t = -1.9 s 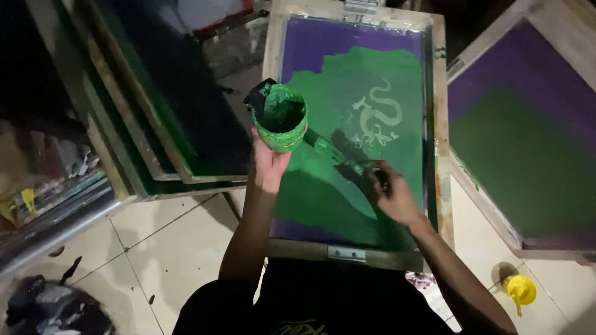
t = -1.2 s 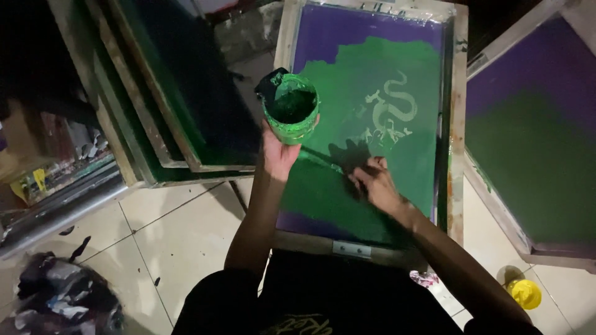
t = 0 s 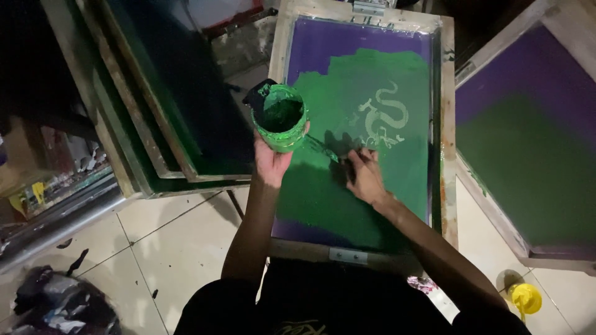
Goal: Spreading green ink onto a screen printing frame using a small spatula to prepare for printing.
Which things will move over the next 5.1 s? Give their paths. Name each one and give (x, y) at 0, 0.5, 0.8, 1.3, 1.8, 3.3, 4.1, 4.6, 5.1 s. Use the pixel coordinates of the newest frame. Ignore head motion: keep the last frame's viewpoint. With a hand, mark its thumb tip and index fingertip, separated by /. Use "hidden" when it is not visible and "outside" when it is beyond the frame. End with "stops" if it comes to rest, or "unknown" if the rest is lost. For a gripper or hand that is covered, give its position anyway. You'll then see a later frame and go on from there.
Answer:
green ink jar: (280, 118) (279, 118) (280, 117) (289, 119) (286, 119) (286, 119) (301, 126) (322, 134) (321, 131)
small ink-covered spatula: (328, 153) (319, 174) (323, 202) (349, 156) (343, 192) (334, 210) (394, 150) (355, 151) (411, 166)
left hand: (266, 116)/(275, 101) (260, 116)/(274, 102) (263, 117)/(274, 102) (270, 119)/(280, 103) (273, 117)/(282, 102) (271, 120)/(279, 106) (279, 125)/(293, 110) (288, 128)/(308, 119) (287, 130)/(305, 121)
right hand: (348, 177)/(349, 164) (340, 188)/(345, 191) (346, 210)/(354, 214) (375, 184)/(378, 172) (369, 200)/(377, 208) (360, 205)/(369, 220) (418, 173)/(426, 176) (391, 181)/(378, 171) (445, 181)/(442, 185)

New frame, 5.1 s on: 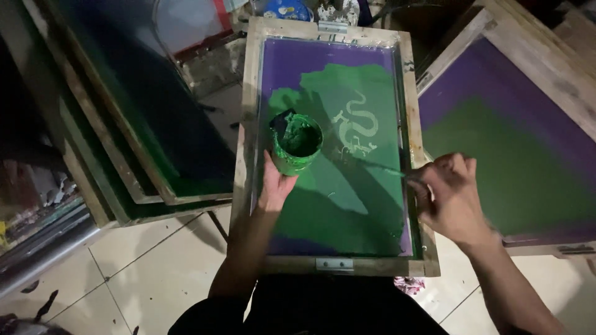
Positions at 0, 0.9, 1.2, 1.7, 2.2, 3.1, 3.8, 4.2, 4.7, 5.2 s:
green ink jar: (297, 144) (280, 141) (270, 139) (272, 139) (270, 144) (275, 141) hidden hidden hidden hidden
small ink-covered spatula: (384, 169) (377, 183) (379, 192) (359, 181) (384, 207) (359, 213) (421, 243) (421, 263) (429, 262) (423, 265)
left hand: (264, 145)/(282, 135) (259, 148)/(282, 137) (259, 152)/(281, 142) (243, 164)/(264, 153) (250, 181)/(270, 171) (257, 178)/(275, 169) unknown
right hand: (416, 181)/(414, 185) (401, 192)/(400, 190) (410, 208)/(399, 184) (388, 190)/(379, 178) (408, 214)/(401, 208) (400, 232)/(387, 210) (450, 262)/(450, 256) (438, 287)/(446, 285) (445, 279)/(449, 283) (437, 283)/(435, 284)

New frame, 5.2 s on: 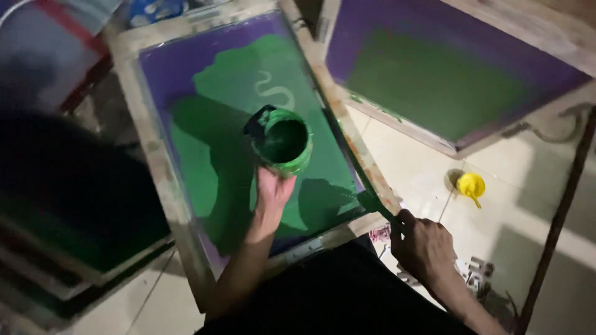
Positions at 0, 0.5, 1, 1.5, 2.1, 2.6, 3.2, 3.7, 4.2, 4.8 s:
green ink jar: hidden hidden hidden hidden hidden hidden hidden hidden (272, 149) (244, 145)
small ink-covered spatula: (382, 210) (383, 202) (376, 190) (382, 206) (377, 200) (377, 204) (371, 190) (368, 130) (329, 152) (382, 164)
right hand: (398, 223)/(398, 223) (404, 220)/(401, 221) (400, 206)/(399, 204) (401, 218)/(396, 210) (399, 211)/(401, 223) (399, 219)/(399, 223) (390, 209)/(392, 214) (391, 154)/(393, 145) (370, 156)/(361, 162) (418, 166)/(402, 161)

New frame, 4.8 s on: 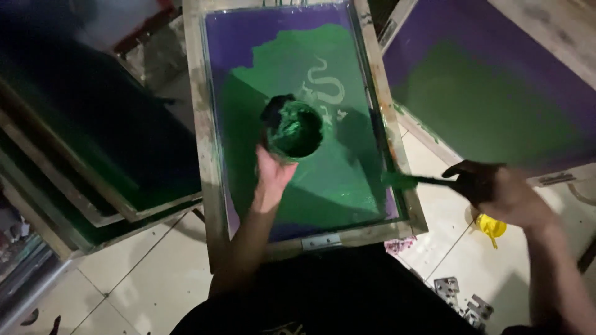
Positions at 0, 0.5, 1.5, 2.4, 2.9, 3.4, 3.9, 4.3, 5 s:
green ink jar: (292, 130) (243, 133) (255, 131) stops
small ink-covered spatula: (424, 181) (417, 201) (426, 202) (372, 205) (419, 206) (388, 206) (348, 211) (391, 212) (346, 223)
left hand: (265, 134)/(284, 116) (234, 134)/(246, 115) stops
right hand: (461, 191)/(445, 182) (437, 205)/(430, 200) (445, 212)/(436, 200) (400, 217)/(398, 211) (437, 215)/(427, 204) (408, 221)/(404, 212) (381, 232)/(367, 209) (414, 225)/(409, 215) (376, 256)/(365, 220)

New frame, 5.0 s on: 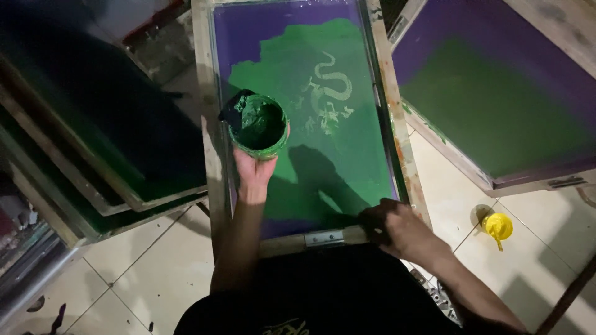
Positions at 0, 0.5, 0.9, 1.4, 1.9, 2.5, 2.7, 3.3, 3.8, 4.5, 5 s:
green ink jar: (259, 126) (259, 126) (260, 125) (262, 127) (259, 125) (259, 126) (255, 123) (254, 126) (259, 125) (286, 133) (274, 128)
small ink-covered spatula: (348, 221) (393, 208) (354, 206) (406, 194) (371, 192) (322, 206) (353, 191) (319, 198) (363, 142) (351, 148) (355, 131)
left hand: (236, 125)/(251, 112) (236, 126)/(252, 112) (239, 124)/(255, 111) (240, 124)/(257, 111) (239, 125)/(256, 112) (236, 126)/(253, 113) (234, 127)/(252, 113) (234, 127)/(252, 113) (235, 127)/(253, 112) (251, 127)/(268, 114) (244, 130)/(261, 113)
right hand: (377, 254)/(367, 218) (415, 222)/(408, 203) (378, 223)/(365, 208) (423, 202)/(418, 191) (393, 207)/(390, 198) (341, 227)/(341, 199) (369, 212)/(363, 193) (338, 223)/(342, 203) (393, 147)/(393, 154) (395, 166)/(385, 163) (389, 148)/(384, 145)

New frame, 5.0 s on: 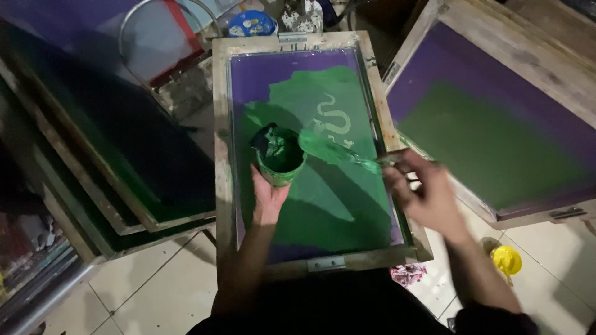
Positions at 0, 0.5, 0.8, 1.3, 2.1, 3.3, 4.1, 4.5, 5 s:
green ink jar: (280, 156) (268, 154) (228, 150) (218, 158) (230, 149) (232, 148) (229, 149) (221, 154) (203, 177)
small ink-covered spatula: (352, 156) (331, 183) (325, 169) (314, 143) (308, 146) (286, 180) (284, 189) (277, 201) (274, 211)
left hand: (253, 158)/(269, 144) (236, 161)/(253, 147) (205, 161)/(219, 144) (188, 166)/(204, 148) (205, 156)/(217, 140) (206, 157)/(219, 140) (206, 156)/(217, 137) (205, 157)/(217, 139) (184, 179)/(194, 161)
right hand: (383, 172)/(379, 169) (352, 190)/(355, 191) (358, 183)/(352, 175) (343, 174)/(339, 148) (335, 176)/(334, 150) (311, 185)/(310, 180) (306, 189)/(310, 191) (300, 208)/(297, 203) (296, 216)/(296, 209)

